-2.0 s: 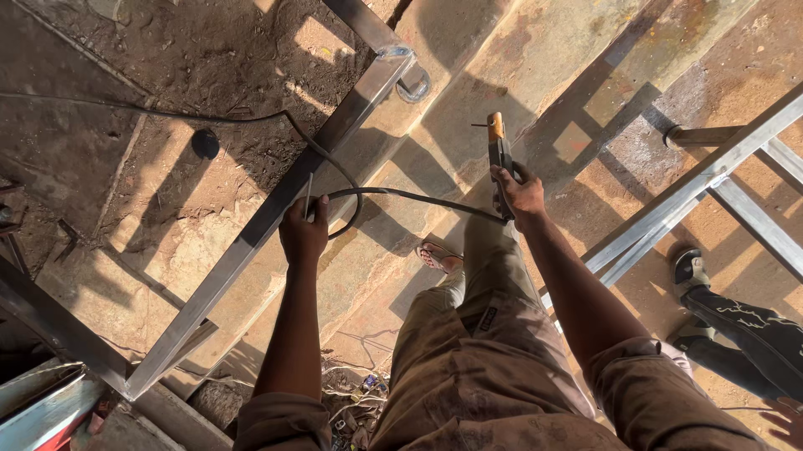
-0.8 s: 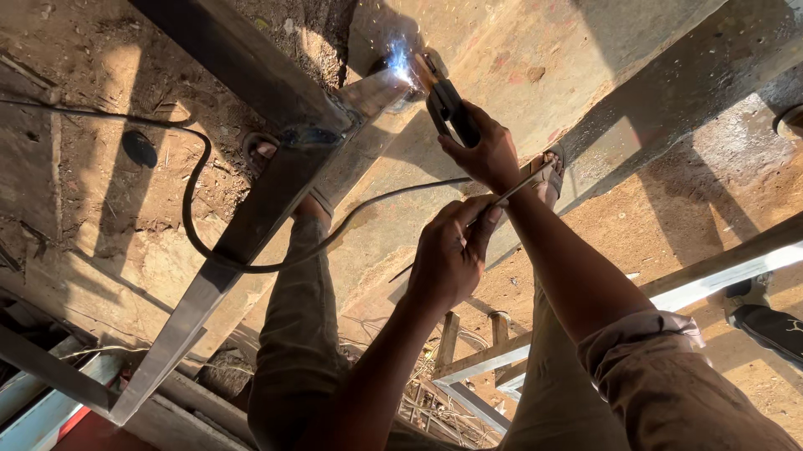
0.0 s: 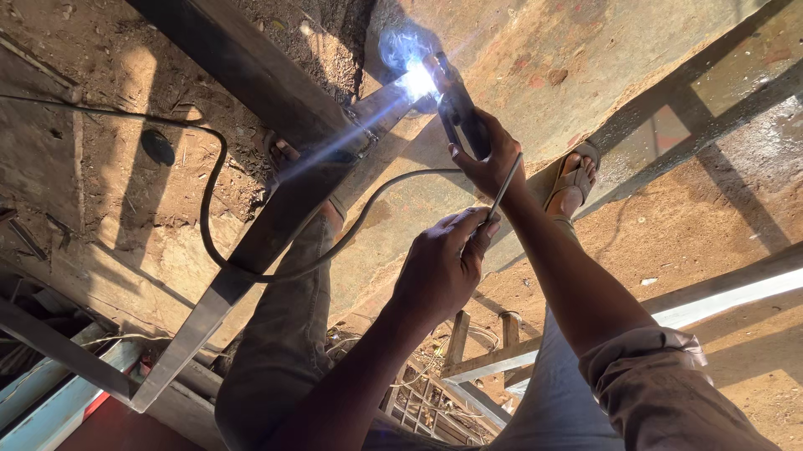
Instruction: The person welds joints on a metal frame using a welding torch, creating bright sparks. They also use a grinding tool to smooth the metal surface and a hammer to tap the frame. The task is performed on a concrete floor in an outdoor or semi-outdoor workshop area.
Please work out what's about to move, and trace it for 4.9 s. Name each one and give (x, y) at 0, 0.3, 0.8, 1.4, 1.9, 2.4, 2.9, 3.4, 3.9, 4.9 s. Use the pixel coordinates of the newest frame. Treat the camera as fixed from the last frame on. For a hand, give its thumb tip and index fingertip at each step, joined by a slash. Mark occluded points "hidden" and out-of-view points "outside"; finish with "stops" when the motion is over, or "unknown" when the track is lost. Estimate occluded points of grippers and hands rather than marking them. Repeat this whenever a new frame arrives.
welding electrode holder with black cable: (458, 109) (454, 106) (453, 108) (455, 113) (448, 112) (450, 112) (449, 114) (453, 114) (448, 117) (584, 226)
long welding electrode rod: (492, 210) (499, 220) (500, 230) (504, 229) (505, 228) (512, 229) (511, 228) (511, 231) (509, 235) (501, 230)
left hand: (491, 226)/(489, 216) (500, 230)/(498, 219) (502, 239)/(501, 224) (507, 239)/(505, 225) (508, 238)/(506, 225) (515, 239)/(511, 231) (513, 237)/(509, 228) (511, 239)/(506, 232) (510, 246)/(506, 236) (499, 256)/(494, 249)
right hand: (450, 150)/(474, 106) (445, 149)/(472, 108) (445, 152)/(470, 109) (445, 154)/(473, 111) (441, 155)/(469, 114) (442, 154)/(468, 117) (441, 156)/(467, 120) (442, 155)/(469, 121) (440, 159)/(465, 126) (578, 214)/(570, 209)

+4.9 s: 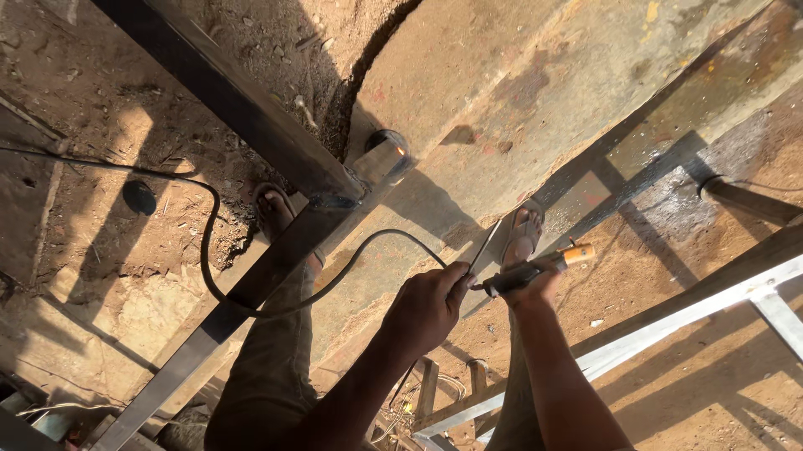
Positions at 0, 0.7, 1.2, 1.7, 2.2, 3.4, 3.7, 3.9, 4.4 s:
welding electrode holder with black cable: (537, 268) (629, 304) (690, 232) (655, 134) (707, 156) outside outside outside (623, 437)
long welding electrode rod: (474, 261) (317, 436) hidden hidden hidden outside outside outside outside
left hand: (473, 280)/(469, 276) (309, 439)/(310, 413) unknown
right hand: (532, 258)/(526, 254) (618, 317)/(589, 310) (650, 235)/(654, 248) (627, 193)/(653, 194) (655, 209)/(687, 201) outside outside outside outside/(597, 444)

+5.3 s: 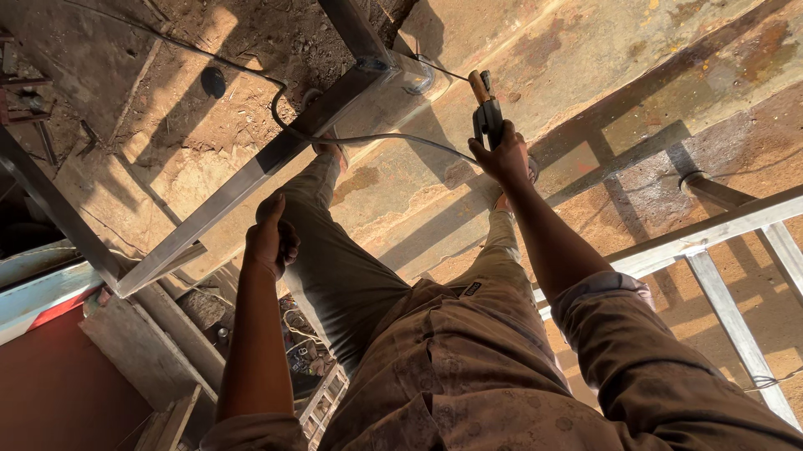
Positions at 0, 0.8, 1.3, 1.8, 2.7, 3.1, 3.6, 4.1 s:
welding electrode holder with black cable: (489, 118) (500, 112) (499, 105) (502, 106) (501, 110) stops
long welding electrode rod: (440, 69) (453, 75) (455, 73) (458, 74) (459, 76) stops
right hand: (471, 146)/(501, 125) (483, 141)/(507, 129) (484, 136)/(507, 123) (485, 136)/(510, 124) (484, 137)/(508, 127) (485, 139)/(511, 126) (490, 134)/(508, 136) (485, 140)/(508, 135)

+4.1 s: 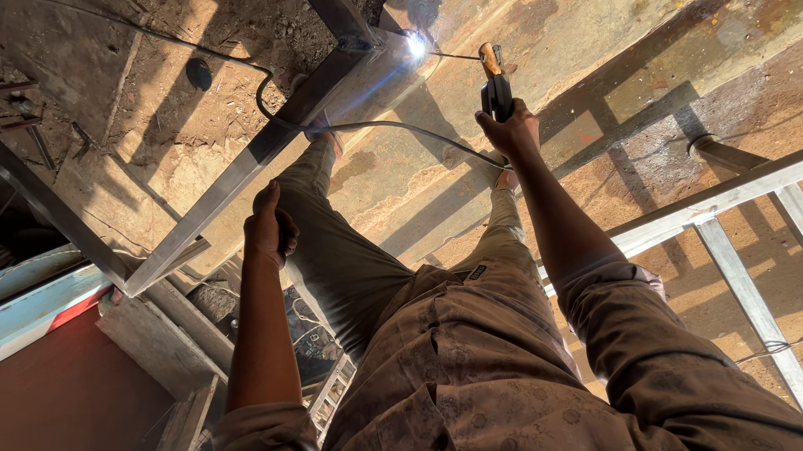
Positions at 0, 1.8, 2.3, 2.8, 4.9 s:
welding electrode holder with black cable: (497, 90) hidden hidden (519, 146) hidden
long welding electrode rod: (453, 55) hidden hidden (481, 91) hidden
right hand: (479, 118)/(504, 110) (528, 150)/(519, 160) (545, 151)/(539, 146) (495, 187)/(520, 167) (519, 179)/(538, 181)

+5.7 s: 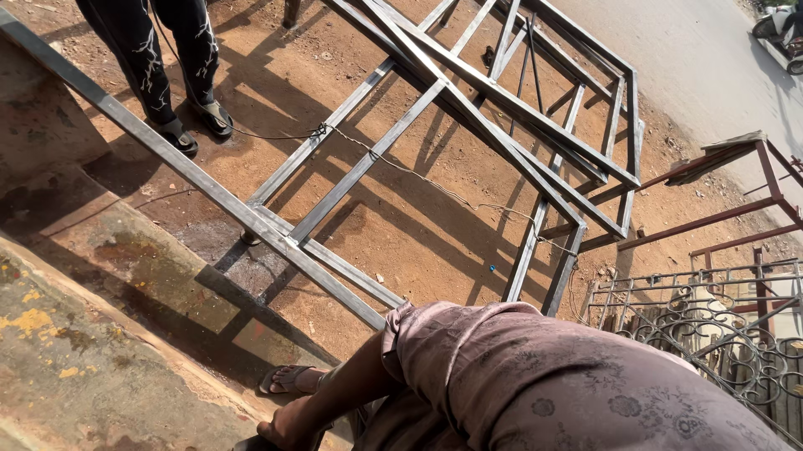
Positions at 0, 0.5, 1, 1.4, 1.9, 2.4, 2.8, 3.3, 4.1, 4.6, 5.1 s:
welding electrode holder with black cable: (253, 445) outside outside outside outside outside outside outside outside stops
right hand: outside/(272, 429) outside outside outside outside outside outside outside outside outside outside

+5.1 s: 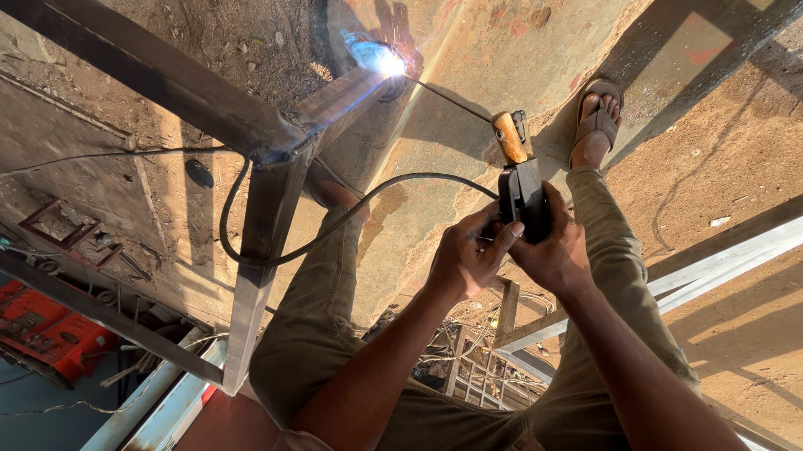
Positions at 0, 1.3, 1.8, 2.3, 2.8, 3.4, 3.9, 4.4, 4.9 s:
welding electrode holder with black cable: (522, 179) (508, 190) (494, 192) (492, 191) (488, 190) (480, 188) (479, 190) (527, 189) (505, 168)
long welding electrode rod: (448, 98) (439, 116) (426, 115) (427, 115) (422, 114) (417, 113) (419, 115) (440, 100) (422, 105)
left hand: (519, 229)/(509, 203) (511, 233)/(502, 220) (496, 237)/(491, 219) (493, 239)/(489, 223) (488, 237)/(482, 221) (482, 235)/(478, 226) (479, 235)/(477, 228) (422, 273)/(404, 247) (298, 264)/(217, 252)
right hand: (500, 231)/(550, 183) (492, 236)/(528, 191) (479, 240)/(521, 189) (478, 240)/(516, 189) (476, 240)/(512, 192) (463, 240)/(498, 188) (467, 239)/(502, 188) (501, 241)/(546, 190) (493, 220)/(526, 165)

